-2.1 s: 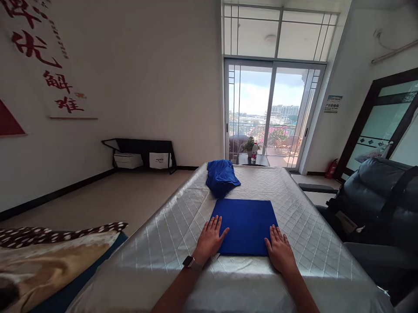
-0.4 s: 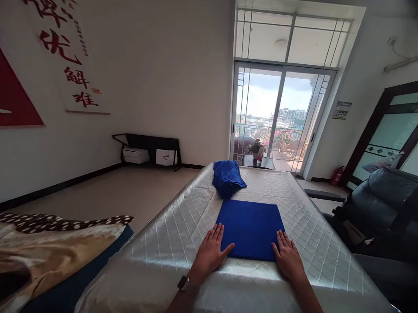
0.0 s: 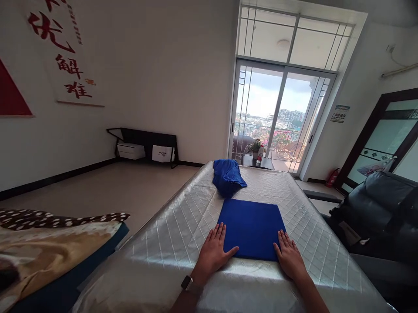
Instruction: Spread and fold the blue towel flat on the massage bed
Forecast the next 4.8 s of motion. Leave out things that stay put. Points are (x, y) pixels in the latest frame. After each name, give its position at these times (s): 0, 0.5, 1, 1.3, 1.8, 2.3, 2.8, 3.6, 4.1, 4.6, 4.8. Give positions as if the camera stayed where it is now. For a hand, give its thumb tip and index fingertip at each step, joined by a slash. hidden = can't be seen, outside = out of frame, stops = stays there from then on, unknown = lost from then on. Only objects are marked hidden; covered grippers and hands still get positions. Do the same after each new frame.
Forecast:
left hand: (237, 247)/(225, 226) (239, 246)/(225, 225) (238, 247)/(227, 225) (239, 240)/(229, 224) (276, 222)/(269, 214) (243, 210)/(234, 203) (237, 208)/(228, 202) (236, 208)/(228, 202) (236, 209)/(228, 202) (238, 210)/(228, 203) (245, 207)/(234, 201)
right hand: (275, 246)/(279, 233) (272, 226)/(274, 218) (271, 220)/(275, 212) (272, 219)/(275, 212) (272, 220)/(275, 213) (272, 219)/(275, 212) (271, 220)/(275, 212) (268, 210)/(271, 206) stops

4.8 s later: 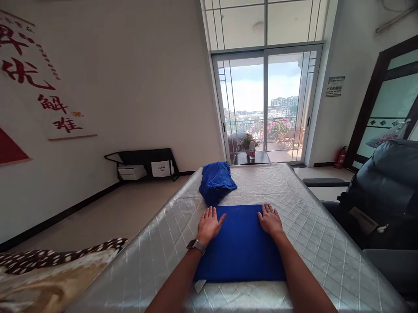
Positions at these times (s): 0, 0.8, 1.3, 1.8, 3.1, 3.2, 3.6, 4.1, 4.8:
left hand: (228, 215)/(217, 209) (265, 214)/(262, 206) (223, 212)/(218, 206) (221, 211)/(215, 206) (221, 212)/(215, 205) (221, 212)/(216, 205) (238, 212)/(233, 206) (267, 216)/(268, 209) (216, 219)/(212, 211)
right hand: (259, 213)/(264, 205) (262, 215)/(263, 205) (260, 213)/(263, 204) (258, 213)/(262, 204) (257, 219)/(263, 209) (258, 218)/(264, 209) (260, 218)/(265, 209) (264, 222)/(264, 210) (260, 219)/(265, 210)

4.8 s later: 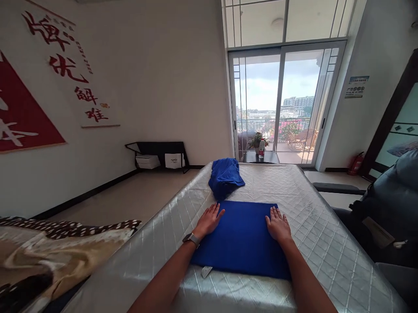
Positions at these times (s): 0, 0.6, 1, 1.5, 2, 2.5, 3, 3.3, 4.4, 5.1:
left hand: (223, 213)/(220, 205) (209, 207)/(209, 201) (216, 212)/(214, 204) (216, 211)/(213, 203) (263, 245)/(263, 228) (217, 234)/(214, 221) (217, 234)/(213, 221) (217, 234)/(213, 221) (217, 250)/(213, 232) (215, 250)/(208, 232)

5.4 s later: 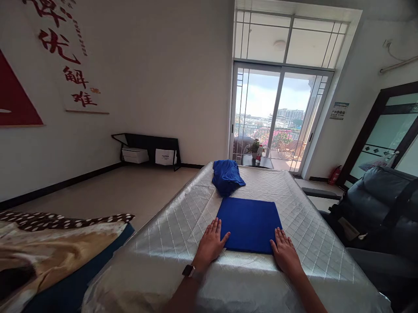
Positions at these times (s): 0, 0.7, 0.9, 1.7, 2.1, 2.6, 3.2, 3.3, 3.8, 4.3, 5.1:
left hand: (229, 233)/(220, 220) (229, 234)/(221, 221) (229, 234)/(220, 221) (229, 235)/(220, 222) (229, 234)/(220, 222) (229, 234)/(220, 221) (237, 232)/(232, 219) (252, 235)/(247, 221) (264, 225)/(258, 216) (227, 217)/(220, 209) (227, 217)/(220, 209)
right hand: (272, 242)/(275, 230) (272, 242)/(276, 230) (273, 242)/(276, 231) (274, 243)/(277, 231) (273, 242)/(277, 230) (274, 235)/(275, 225) (270, 228)/(273, 219) (270, 229)/(273, 220) (271, 229)/(273, 220) (270, 229)/(272, 220) (265, 208)/(269, 202)

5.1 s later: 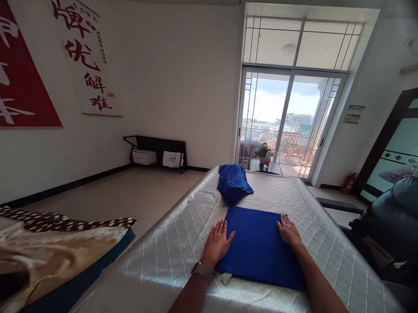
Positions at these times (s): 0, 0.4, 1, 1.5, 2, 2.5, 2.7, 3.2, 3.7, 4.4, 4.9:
left hand: (234, 232)/(226, 221) (234, 233)/(226, 222) (290, 228)/(288, 221) (267, 217)/(261, 211) (245, 213)/(240, 207) (242, 212)/(236, 206) (241, 212)/(236, 206) (246, 213)/(244, 209) (249, 217)/(245, 209) (281, 223)/(275, 216) (243, 217)/(239, 210)

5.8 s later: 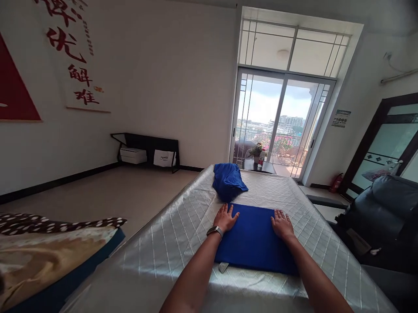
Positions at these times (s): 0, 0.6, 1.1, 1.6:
left hand: (239, 213)/(231, 206) (252, 214)/(241, 206) (270, 229)/(263, 218) (239, 224)/(229, 215)

